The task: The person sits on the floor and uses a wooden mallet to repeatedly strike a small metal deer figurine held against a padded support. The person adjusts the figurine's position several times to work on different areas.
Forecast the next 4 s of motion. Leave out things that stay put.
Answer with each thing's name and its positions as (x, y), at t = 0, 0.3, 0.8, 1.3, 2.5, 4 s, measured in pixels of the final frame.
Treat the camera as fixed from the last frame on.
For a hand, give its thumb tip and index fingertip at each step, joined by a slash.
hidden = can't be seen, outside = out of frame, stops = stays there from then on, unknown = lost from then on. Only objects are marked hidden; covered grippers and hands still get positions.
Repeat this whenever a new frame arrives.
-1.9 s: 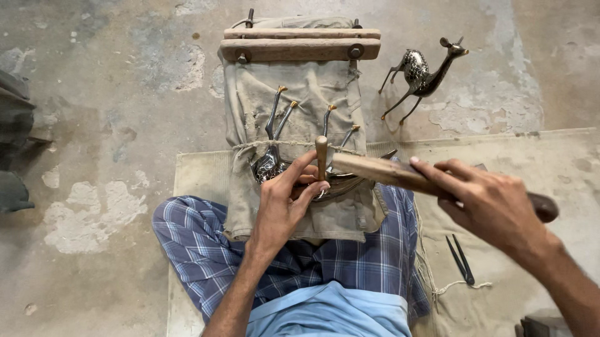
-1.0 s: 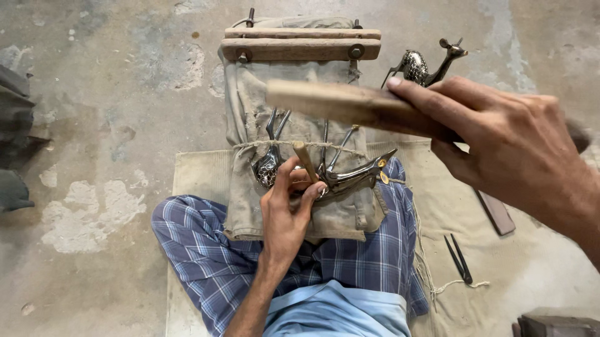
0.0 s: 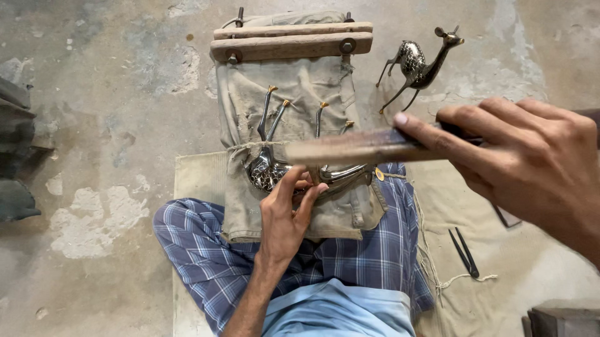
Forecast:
long wooden mallet stick: (450, 140) (437, 139) (453, 147) (447, 179) (434, 179) (442, 157)
small wooden-handled punch: (313, 175) (318, 168) (331, 172) (347, 178) (331, 167) (305, 175)
left hand: (320, 187)/(307, 162) (322, 188)/(311, 160) (326, 187)/(327, 158) (334, 194)/(347, 163) (326, 187)/(327, 154) (318, 187)/(299, 163)
right hand: (451, 150)/(407, 123) (443, 155)/(428, 113) (462, 169)/(464, 119) (450, 188)/(444, 161) (425, 209)/(440, 162) (447, 172)/(422, 137)

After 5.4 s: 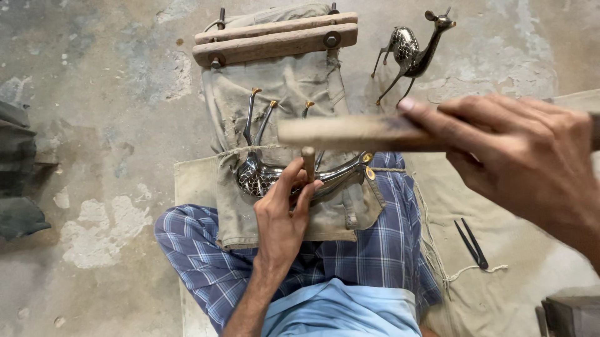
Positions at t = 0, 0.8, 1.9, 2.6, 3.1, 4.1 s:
long wooden mallet stick: (445, 133) (447, 150) (431, 206) (433, 182) (450, 156) (446, 138)
small wooden-handled punch: (309, 167) (328, 164) (359, 182) (308, 174) (303, 186) (301, 182)
left hand: (313, 186)/(302, 158) (322, 183)/(322, 149) (326, 200)/(355, 176) (312, 190)/(301, 164) (313, 191)/(301, 173) (315, 188)/(294, 171)
right hand: (439, 144)/(415, 117) (447, 168)/(453, 125) (421, 222)/(437, 190) (432, 198)/(434, 162) (447, 164)/(409, 147) (439, 143)/(389, 129)

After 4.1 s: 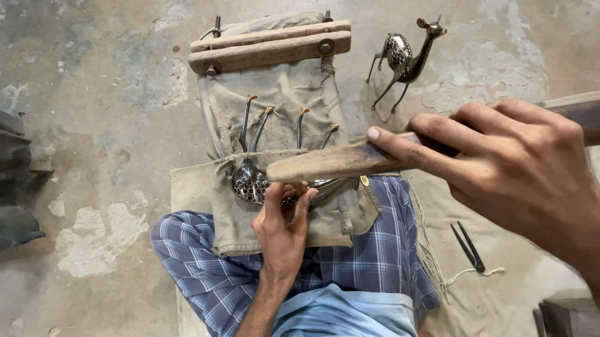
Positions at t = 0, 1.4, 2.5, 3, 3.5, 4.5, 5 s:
long wooden mallet stick: (441, 145) (434, 140) (446, 141) (446, 146) (500, 196) (423, 184) (422, 215)
small wooden-handled punch: (298, 188) (315, 178) (299, 183) (313, 187) (278, 149) (348, 184) (346, 194)
left hand: (312, 194)/(291, 177) (314, 194)/(305, 167) (317, 192)/(295, 175) (323, 195)/(310, 181) (289, 174)/(269, 128) (317, 196)/(347, 179) (314, 195)/(345, 185)
right hand: (434, 149)/(384, 136) (433, 152)/(407, 116) (447, 144)/(388, 127) (442, 156)/(402, 132) (422, 217)/(440, 202) (411, 216)/(434, 195) (417, 233)/(438, 209)

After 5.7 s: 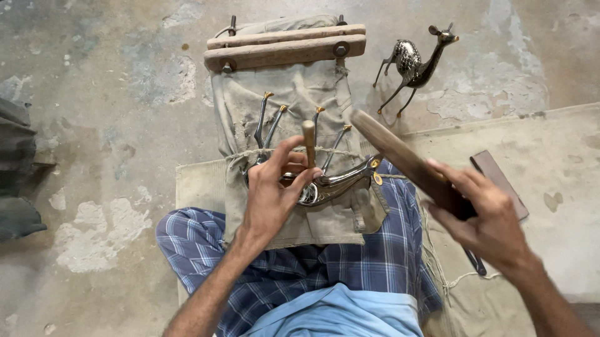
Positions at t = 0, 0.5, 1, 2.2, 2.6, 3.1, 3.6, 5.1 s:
long wooden mallet stick: (427, 178) (437, 100) (428, 94) (485, 183) (464, 228) (431, 193) (445, 212) (418, 93)
small wooden-handled punch: (310, 148) (305, 143) (315, 141) (347, 181) (359, 199) (364, 171) (365, 188) (303, 153)
left hand: (317, 170)/(308, 137) (316, 167)/(302, 134) (319, 168)/(311, 133) (327, 192)/(348, 170) (330, 197)/(361, 192) (339, 192)/(366, 163) (333, 194)/(367, 177) (318, 173)/(299, 144)
right hand: (426, 208)/(435, 164) (444, 120)/(404, 70) (451, 134)/(422, 81) (457, 185)/(473, 162) (451, 202)/(472, 199) (431, 223)/(445, 180) (436, 223)/(460, 198) (441, 125)/(402, 71)

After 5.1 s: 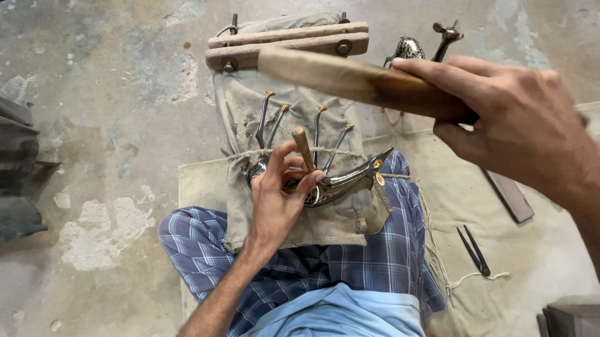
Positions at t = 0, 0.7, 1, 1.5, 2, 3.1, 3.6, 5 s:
long wooden mallet stick: (422, 94) (424, 94) (447, 127) (449, 153) (470, 159) (436, 143) (367, 81) (442, 185)
small wooden-handled punch: (306, 154) (319, 148) (331, 151) (344, 161) (344, 164) (283, 163) (281, 164) (361, 167)
left hand: (320, 174)/(301, 145) (324, 173)/(315, 139) (325, 174)/(326, 140) (327, 185)/(340, 149) (331, 186)/(345, 151) (304, 176)/(273, 151) (302, 178)/(272, 152) (340, 191)/(359, 163)
right hand: (445, 125)/(406, 72) (449, 132)/(422, 85) (458, 141)/(426, 95) (463, 171)/(453, 125) (464, 180)/(481, 135) (437, 172)/(438, 120) (379, 100)/(329, 65) (417, 215)/(432, 189)

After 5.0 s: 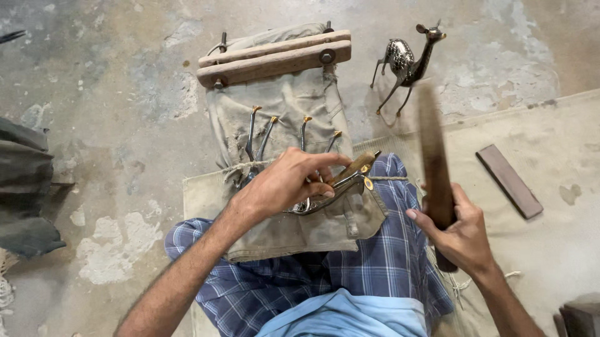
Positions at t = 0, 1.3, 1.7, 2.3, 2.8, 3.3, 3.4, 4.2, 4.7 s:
long wooden mallet stick: (437, 183) (448, 192) (426, 173) (404, 104) (404, 108) (432, 149) (423, 162) (438, 225) (417, 205)
small wooden-handled punch: (351, 168) (347, 168) (304, 154) (297, 156) (310, 152) (334, 155) (337, 158) (355, 188) (356, 172)
left hand: (331, 194)/(349, 165) (327, 187)/(346, 154) (315, 175)/(303, 144) (312, 175)/(292, 146) (316, 175)/(305, 145) (325, 180)/(333, 143) (327, 184)/(336, 149) (328, 198)/(354, 179) (333, 192)/(354, 165)
right hand: (412, 214)/(427, 187) (409, 213)/(424, 202) (417, 195)/(426, 153) (417, 127)/(382, 83) (430, 142)/(400, 92) (431, 180)/(422, 133) (433, 181)/(426, 136) (412, 237)/(432, 200) (411, 230)/(427, 190)

